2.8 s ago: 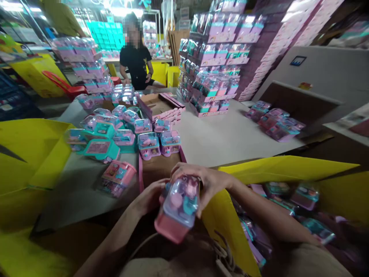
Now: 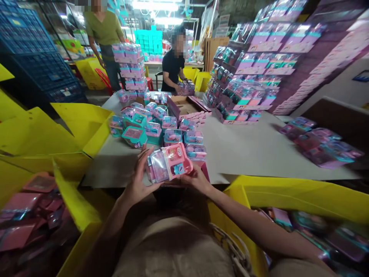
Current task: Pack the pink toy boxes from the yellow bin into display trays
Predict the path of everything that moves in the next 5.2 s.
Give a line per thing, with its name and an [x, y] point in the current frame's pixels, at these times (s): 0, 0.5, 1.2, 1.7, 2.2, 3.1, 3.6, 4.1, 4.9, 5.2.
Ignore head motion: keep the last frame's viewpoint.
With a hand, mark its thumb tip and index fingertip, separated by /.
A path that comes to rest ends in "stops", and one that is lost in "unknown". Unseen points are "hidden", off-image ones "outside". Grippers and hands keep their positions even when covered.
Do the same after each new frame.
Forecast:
pink toy box with clear lid: [168, 162] [162, 161] [173, 150] stops
teal toy box with clear lid: [134, 136] [134, 136] [134, 136] [134, 136] [134, 136] [130, 141] [128, 148] [152, 155] [197, 168] [199, 168]
left hand: [163, 180]/[150, 150] [168, 166]/[155, 145] [165, 166]/[162, 153] [161, 167]/[162, 158] [174, 155]/[172, 141] [131, 152]/[128, 141] [133, 157]/[130, 143] unknown
right hand: [176, 177]/[175, 166] [167, 175]/[167, 151] [172, 156]/[171, 133] [169, 160]/[163, 141] [191, 152]/[186, 143] [173, 166]/[167, 160] [168, 174]/[164, 172] [174, 164]/[170, 147] [199, 177]/[197, 153] [200, 173]/[196, 154]

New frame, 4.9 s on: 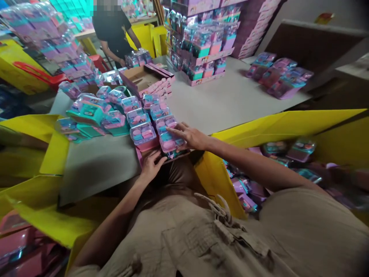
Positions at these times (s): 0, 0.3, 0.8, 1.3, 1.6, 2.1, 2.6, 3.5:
teal toy box with clear lid: [88, 112] [88, 112] [88, 109] [85, 112] [120, 131] [151, 151] [151, 151] [145, 154]
left hand: [166, 157]/[166, 154] [166, 157]/[167, 152] [94, 110]/[76, 96] [94, 122]/[65, 107] [123, 145]/[86, 126] [144, 165]/[143, 156] [136, 161]/[130, 148] [144, 156]/[145, 139]
right hand: [174, 152]/[165, 129] [173, 148]/[164, 131] [172, 142]/[163, 129] [163, 145]/[152, 139] [119, 132]/[113, 94] [147, 159]/[134, 136] [145, 152]/[135, 131] [172, 149]/[162, 130]

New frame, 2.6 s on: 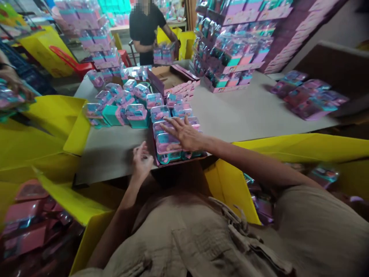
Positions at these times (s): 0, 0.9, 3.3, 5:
pink toy box with clear lid: [192, 124] [192, 124] [227, 122] [252, 90]
pink toy box with clear lid: [162, 128] [162, 128] [207, 111] [244, 79]
teal toy box with clear lid: [193, 146] [193, 146] [216, 135] [236, 94]
teal toy box with clear lid: [168, 147] [165, 146] [195, 126] [227, 83]
pink cardboard display tray: [178, 141] [178, 141] [211, 127] [244, 94]
pink cardboard display tray: [172, 77] [172, 77] [172, 77] [164, 110]
left hand: [154, 153]/[150, 140] [164, 150]/[169, 134] unknown
right hand: [166, 146]/[160, 124] [192, 148]/[185, 128] [214, 139]/[218, 118] [188, 129]/[185, 132]

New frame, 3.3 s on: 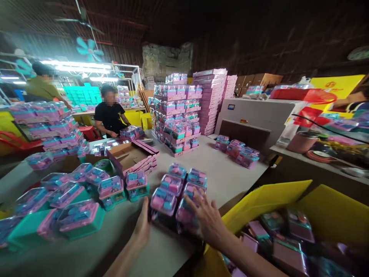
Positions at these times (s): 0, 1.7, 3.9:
pink toy box with clear lid: [194, 192] [201, 156] [201, 156]
pink toy box with clear lid: [171, 185] [193, 148] [193, 148]
teal toy box with clear lid: [189, 215] [191, 161] [191, 161]
teal toy box with clear lid: [163, 205] [182, 152] [182, 152]
pink cardboard display tray: [180, 204] [198, 161] [198, 161]
pink cardboard display tray: [130, 156] [114, 209] [139, 240]
right hand: [187, 226]/[183, 194] [144, 248]/[143, 248] [239, 240]/[246, 242]

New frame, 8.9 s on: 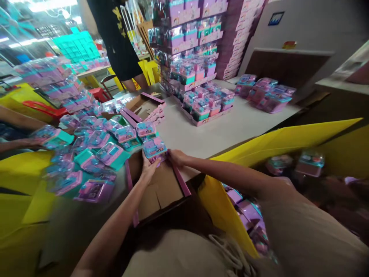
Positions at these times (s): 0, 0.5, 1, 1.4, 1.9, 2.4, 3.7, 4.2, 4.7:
purple toy box with clear lid: [96, 190] [96, 190] [91, 193] [121, 168] [119, 155] [133, 150] [139, 157] [136, 159] [141, 159]
left hand: [160, 156]/[147, 146] [130, 170]/[103, 160] [94, 191]/[79, 187] [126, 181]/[100, 172] [132, 177]/[131, 174] [135, 173]/[135, 170] [133, 176]/[136, 172] [128, 176]/[127, 169] [143, 157]/[138, 141]
right hand: [169, 158]/[167, 155] [167, 158]/[173, 145] [148, 173]/[144, 166] [134, 169]/[134, 150] [124, 162]/[123, 141] [132, 154]/[125, 135] [140, 163]/[125, 151] [136, 164]/[116, 147] [160, 139]/[158, 132]

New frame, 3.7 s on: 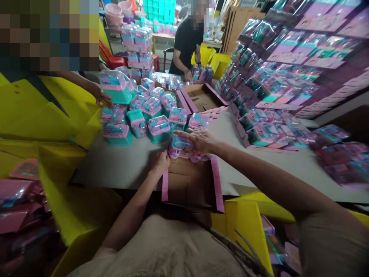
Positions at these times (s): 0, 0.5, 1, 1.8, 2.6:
left hand: [166, 157]/[168, 154] [165, 155]/[165, 148] [190, 148]/[193, 130] [207, 151]/[212, 136] [199, 152]/[205, 129]
right hand: [184, 152]/[176, 133] [181, 151]/[173, 125] [214, 141]/[213, 132] [216, 165]/[211, 158] [216, 168]/[219, 157]

